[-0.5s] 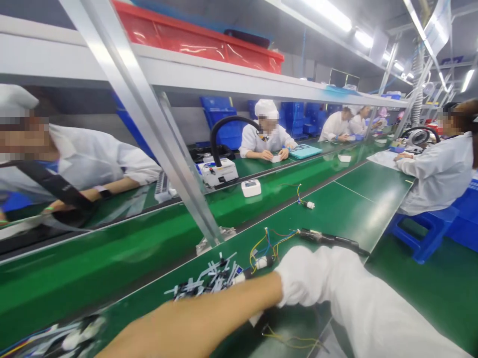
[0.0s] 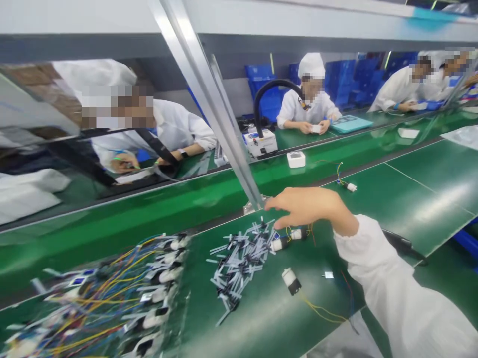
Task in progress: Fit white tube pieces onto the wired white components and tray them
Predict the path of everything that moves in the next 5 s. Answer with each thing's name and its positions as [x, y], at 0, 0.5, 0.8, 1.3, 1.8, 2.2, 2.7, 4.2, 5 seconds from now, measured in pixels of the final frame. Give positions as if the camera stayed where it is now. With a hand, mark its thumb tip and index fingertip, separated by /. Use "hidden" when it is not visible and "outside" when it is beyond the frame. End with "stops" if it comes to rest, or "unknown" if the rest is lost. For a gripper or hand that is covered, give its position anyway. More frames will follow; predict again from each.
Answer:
wired white pump: [279, 244] [279, 244] [277, 244] [278, 207] [194, 205] [253, 172] [236, 174] [185, 180] [225, 199]
white tube piece with black connector: hidden hidden hidden hidden hidden hidden hidden [258, 175] [248, 194]
right hand: [274, 228]/[265, 213] [307, 211]/[297, 205] [301, 207]/[299, 206] [260, 177]/[265, 173] [235, 202]/[235, 211] [258, 163]/[257, 170] [244, 194]/[232, 150] [257, 168]/[259, 165] [229, 202]/[223, 197]

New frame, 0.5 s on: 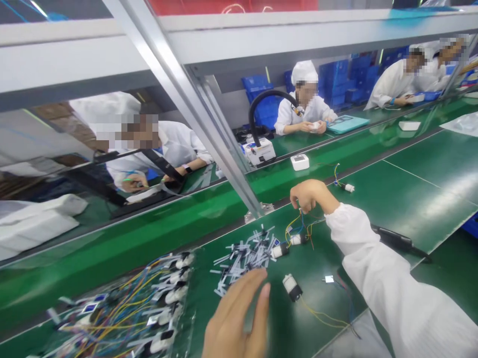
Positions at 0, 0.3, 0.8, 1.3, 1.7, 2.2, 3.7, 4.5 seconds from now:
wired white pump: [279, 252] [279, 250] [272, 215] [193, 220] [245, 184] [229, 187] [181, 199] [220, 212]
white tube piece with black connector: hidden hidden hidden hidden hidden hidden [251, 186] [237, 206]
right hand: [306, 215]/[297, 210] [300, 211]/[298, 210] [249, 189]/[254, 184] [233, 213]/[236, 220] [252, 174]/[252, 180] [239, 205]/[223, 165] [249, 179]/[252, 176] [220, 216]/[214, 212]

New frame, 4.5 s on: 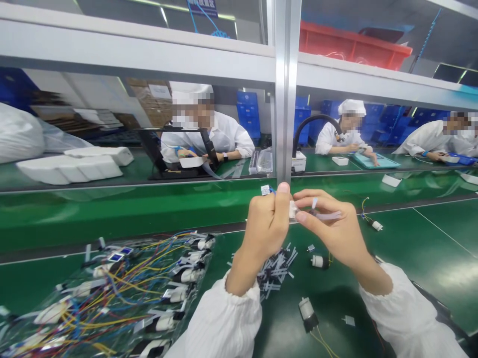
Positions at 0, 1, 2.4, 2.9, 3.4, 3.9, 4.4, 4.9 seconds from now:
wired white pump: [290, 210] [293, 212] [291, 208] [293, 211] [296, 215] [292, 213] [288, 211] [300, 214]
white tube piece with black connector: [315, 211] [317, 212] [316, 208] [315, 209] [314, 210] [319, 208] [308, 202] [304, 214]
left hand: [290, 184]/[289, 219] [293, 184]/[294, 221] [288, 183]/[289, 217] [289, 184]/[292, 220] [293, 189]/[289, 221] [297, 193]/[293, 224] [284, 186]/[277, 217] [284, 202]/[284, 221]
right hand: [297, 214]/[294, 209] [304, 214]/[302, 218] [303, 206]/[301, 214] [301, 207]/[300, 215] [308, 207]/[301, 218] [307, 210]/[304, 217] [295, 207]/[298, 209] [301, 211]/[291, 221]

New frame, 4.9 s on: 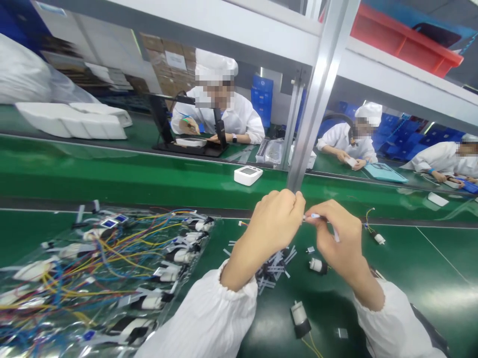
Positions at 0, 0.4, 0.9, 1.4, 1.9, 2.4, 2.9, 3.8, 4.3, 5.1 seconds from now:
wired white pump: [315, 217] [324, 222] [335, 228] [325, 233] [330, 244] [322, 236] [336, 237] [332, 226] [343, 229] [344, 234]
white tube piece with black connector: [321, 218] [321, 217] [350, 197] [337, 200] [337, 202] [339, 210] [340, 208] [332, 202] [339, 198] [347, 197]
left hand: [298, 200]/[294, 219] [297, 206]/[297, 214] [288, 179]/[290, 197] [307, 208]/[319, 204] [328, 226]/[328, 224] [318, 192]/[328, 199] [311, 194]/[321, 192] [313, 188]/[313, 187] [322, 199]/[331, 183] [323, 201]/[334, 199]
right hand: [318, 213]/[306, 223] [317, 216]/[306, 222] [339, 194]/[336, 206] [333, 197]/[323, 213] [325, 204]/[320, 207] [340, 198]/[319, 200] [338, 192]/[327, 197] [324, 198]/[325, 207] [330, 197]/[326, 197] [338, 200]/[334, 203]

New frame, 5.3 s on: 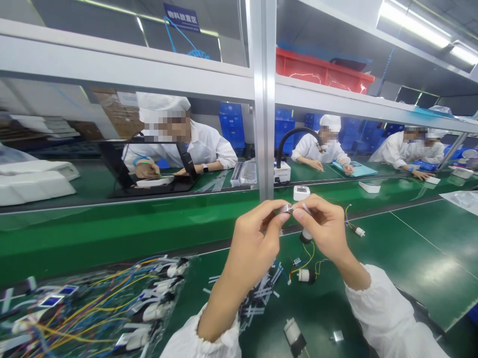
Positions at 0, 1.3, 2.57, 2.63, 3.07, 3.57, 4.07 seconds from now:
wired white pump: [306, 235] [300, 234] [329, 227] [331, 227] [315, 250] outside outside
white tube piece with black connector: [303, 208] [295, 213] [337, 199] [338, 201] [302, 254] [250, 329] outside
left hand: [285, 214]/[293, 211] [279, 214]/[284, 216] [288, 251]/[290, 268] [294, 248]/[298, 254] [305, 247]/[301, 253] outside unknown
right hand: [294, 211]/[293, 214] [293, 211]/[291, 218] [334, 184]/[338, 186] [337, 188]/[342, 187] unknown

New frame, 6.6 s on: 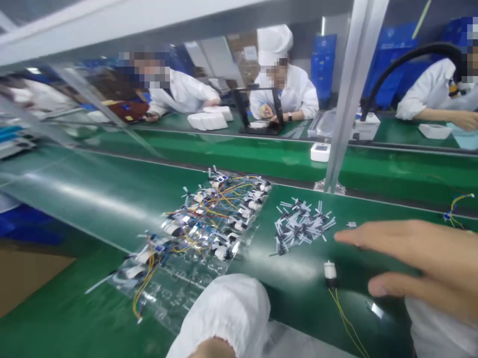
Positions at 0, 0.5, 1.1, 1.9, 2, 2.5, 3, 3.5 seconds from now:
wired white pump: [330, 274] [330, 274] [330, 274] [326, 242] [331, 211] [328, 161] [293, 136] [290, 147]

